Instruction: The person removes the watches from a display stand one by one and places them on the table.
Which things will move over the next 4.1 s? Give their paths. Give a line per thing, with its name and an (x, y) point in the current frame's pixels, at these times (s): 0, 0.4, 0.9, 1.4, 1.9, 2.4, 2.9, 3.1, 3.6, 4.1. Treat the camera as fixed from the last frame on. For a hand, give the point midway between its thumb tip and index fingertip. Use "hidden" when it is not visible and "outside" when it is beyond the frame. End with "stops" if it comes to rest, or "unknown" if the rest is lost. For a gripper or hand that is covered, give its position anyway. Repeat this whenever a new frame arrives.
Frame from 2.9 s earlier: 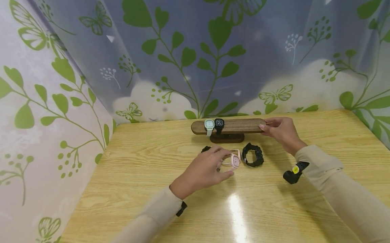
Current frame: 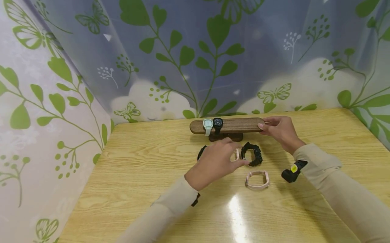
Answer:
mint green watch: (208, 126) (208, 126) (208, 126) (208, 125) (207, 125) (203, 125) (197, 125) (195, 125) (190, 126) (184, 131)
left hand: (242, 153) (216, 136) (205, 127) (209, 126) (210, 126) (206, 126) (200, 127) (198, 127) (193, 127) (188, 131)

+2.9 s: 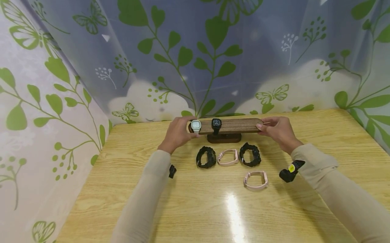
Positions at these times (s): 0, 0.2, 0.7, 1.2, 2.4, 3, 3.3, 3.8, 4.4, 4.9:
mint green watch: (196, 126) (194, 126) (188, 127) (183, 131) (196, 148) (212, 159) (218, 162) (230, 170) (235, 176) (236, 177)
left hand: (198, 127) (196, 127) (191, 128) (187, 132) (198, 149) (211, 160) (218, 163) (228, 170) (233, 177) (234, 177)

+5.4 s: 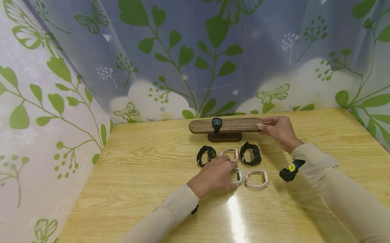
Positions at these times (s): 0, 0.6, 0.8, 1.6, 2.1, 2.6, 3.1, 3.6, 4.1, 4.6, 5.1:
slim black watch: (217, 124) (217, 124) (217, 124) (217, 124) (216, 124) (217, 123) (214, 124) (207, 124) (199, 124) (193, 125) (186, 126)
left hand: (235, 175) (232, 161) (226, 151) (213, 127) (216, 125) (219, 125) (217, 126) (210, 127) (202, 127) (197, 127) (191, 128)

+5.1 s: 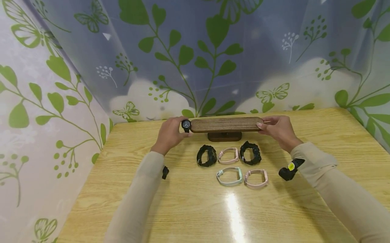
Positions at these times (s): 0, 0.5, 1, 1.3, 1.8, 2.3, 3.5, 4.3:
slim black watch: (186, 126) (182, 131) (182, 141) (183, 148) (189, 159) (194, 165) (208, 177) (208, 177)
left hand: (190, 127) (187, 133) (186, 142) (187, 148) (192, 159) (197, 165) (209, 175) (209, 175)

